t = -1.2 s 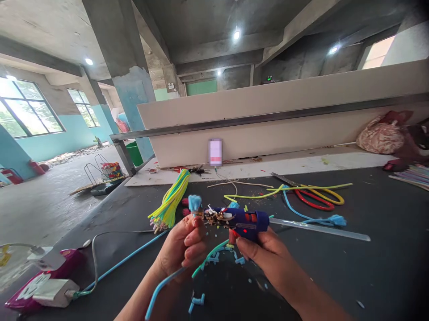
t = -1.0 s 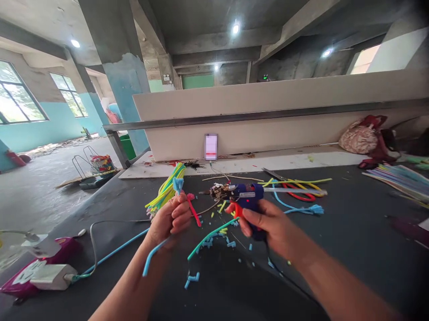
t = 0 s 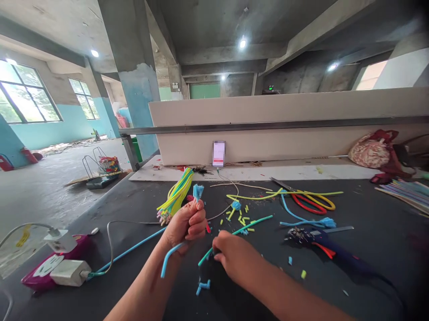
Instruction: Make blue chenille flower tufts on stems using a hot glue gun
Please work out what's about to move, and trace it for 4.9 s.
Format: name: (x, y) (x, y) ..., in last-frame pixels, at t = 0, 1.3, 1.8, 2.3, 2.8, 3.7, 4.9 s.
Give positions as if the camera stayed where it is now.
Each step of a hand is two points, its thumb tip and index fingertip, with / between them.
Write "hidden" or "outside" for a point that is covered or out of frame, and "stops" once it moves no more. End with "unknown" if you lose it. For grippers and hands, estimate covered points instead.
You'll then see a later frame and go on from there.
blue chenille flower on stem: (198, 196) (218, 206) (227, 215) (229, 217) (230, 220) (229, 218) (237, 225)
short blue chenille piece: hidden (239, 210) (234, 219) (234, 218) (233, 218) hidden hidden
left hand: (199, 202)/(198, 208) (215, 211)/(212, 217) (223, 219)/(222, 225) (225, 221)/(226, 227) (227, 225)/(226, 230) (225, 225)/(224, 229) (234, 230)/(231, 235)
right hand: (218, 256)/(216, 259) (239, 212)/(241, 216) (239, 216)/(240, 218) (239, 215)/(240, 220) (237, 215)/(240, 220) (247, 209)/(242, 212) (259, 201)/(235, 205)

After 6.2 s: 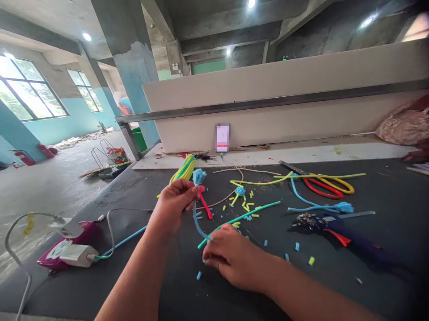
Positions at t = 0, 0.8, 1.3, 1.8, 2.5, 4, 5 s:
blue chenille flower on stem: (197, 184) (169, 172) (199, 185) (211, 193) stops
short blue chenille piece: hidden (203, 204) (220, 189) (218, 194) (214, 200) hidden hidden
left hand: (199, 188)/(194, 191) (173, 176)/(172, 185) (199, 192)/(198, 197) (210, 201)/(207, 205) (212, 205)/(209, 209) (216, 196)/(210, 211) (217, 200)/(213, 210)
right hand: (209, 261)/(208, 264) (206, 202)/(203, 205) (222, 187)/(219, 190) (220, 188)/(225, 193) (217, 193)/(224, 195) (216, 191)/(212, 193) (217, 186)/(210, 186)

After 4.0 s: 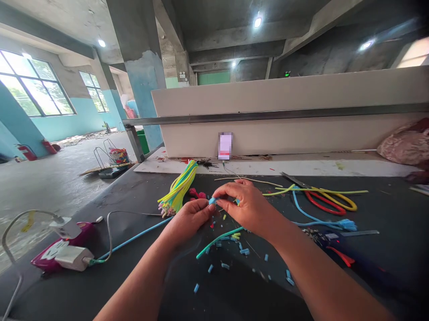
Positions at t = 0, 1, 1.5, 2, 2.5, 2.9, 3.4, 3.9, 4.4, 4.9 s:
blue chenille flower on stem: (212, 203) (214, 204) (216, 203) (216, 203) (217, 202) (211, 201) (214, 202) (215, 206) (221, 211) (225, 213)
left hand: (218, 204)/(211, 219) (219, 208)/(214, 219) (222, 211)/(217, 208) (217, 207)/(215, 211) (225, 206)/(218, 215) (217, 205)/(211, 210) (212, 198)/(214, 211) (211, 200)/(205, 209) (210, 204)/(208, 211) (221, 215)/(225, 219)
right hand: (218, 200)/(214, 201) (220, 194)/(213, 193) (219, 200)/(214, 194) (218, 201)/(214, 198) (230, 189)/(221, 175) (226, 187)/(221, 183) (221, 194)/(217, 191) (222, 202)/(218, 196) (227, 203)/(223, 198) (230, 204)/(224, 200)

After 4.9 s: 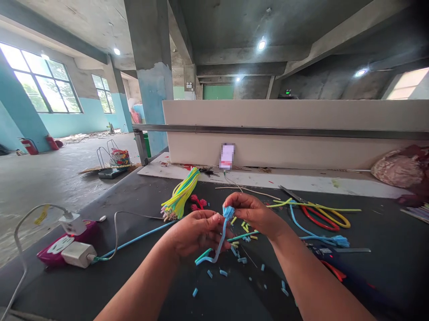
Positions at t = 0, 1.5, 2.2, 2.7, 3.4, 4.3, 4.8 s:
blue chenille flower on stem: (227, 219) (226, 225) (230, 230) (233, 229) (235, 234) (234, 232) (227, 222)
dark blue hot glue gun: (326, 256) (340, 257) (335, 246) (301, 269) (298, 270) (292, 262) (323, 256)
left hand: (224, 221)/(227, 226) (229, 229)/(223, 233) (235, 236)/(225, 238) (238, 239)/(229, 242) (232, 244)/(229, 249) (227, 245)/(228, 250) (230, 226)/(226, 233)
right hand: (232, 212)/(227, 207) (355, 271)/(347, 270) (326, 266)/(311, 262) (297, 292)/(282, 273) (293, 289)/(280, 265) (286, 278)/(276, 263) (342, 266)/(330, 280)

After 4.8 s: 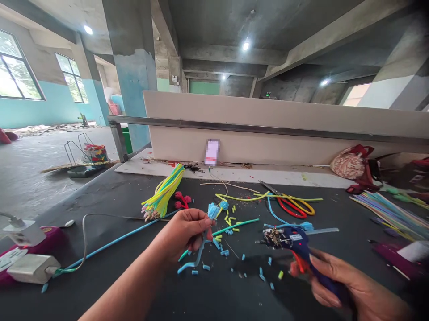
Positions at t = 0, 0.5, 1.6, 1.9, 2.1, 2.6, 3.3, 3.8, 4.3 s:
blue chenille flower on stem: (211, 217) (219, 220) (217, 210) (224, 209) (221, 212) (214, 213) stops
bundle of yellow and green chenille stems: (164, 193) (164, 193) (164, 193) (164, 193) (167, 186) (159, 187) (163, 188) (156, 179) (151, 178)
left hand: (213, 221)/(210, 228) (217, 224)/(216, 233) (216, 215)/(211, 221) (190, 204)/(185, 196) (161, 200)/(156, 188) (148, 192)/(148, 192) (158, 196)/(154, 194) (137, 183)/(140, 183) (134, 181)/(138, 182)

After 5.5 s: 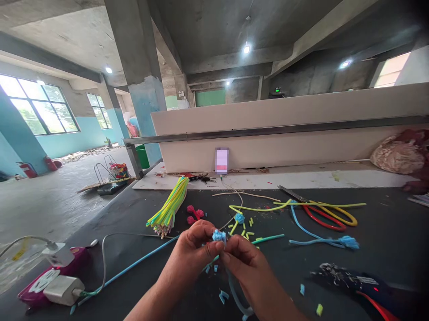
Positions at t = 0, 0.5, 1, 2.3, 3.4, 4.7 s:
blue chenille flower on stem: (220, 239) (223, 241) (225, 239) (230, 246) (206, 233) (188, 215)
dark blue hot glue gun: (362, 287) (362, 287) (362, 287) (362, 287) (368, 294) (370, 292)
left hand: (222, 244)/(219, 244) (191, 222)/(198, 216) (227, 249)/(232, 254) (227, 247)/(218, 255) (208, 229)/(203, 242) (188, 221)/(184, 231)
right hand: (223, 251)/(227, 258) (227, 249)/(230, 253) (224, 244)/(219, 245) (229, 249)/(229, 237) (400, 309)/(390, 290) (316, 208)/(314, 203)

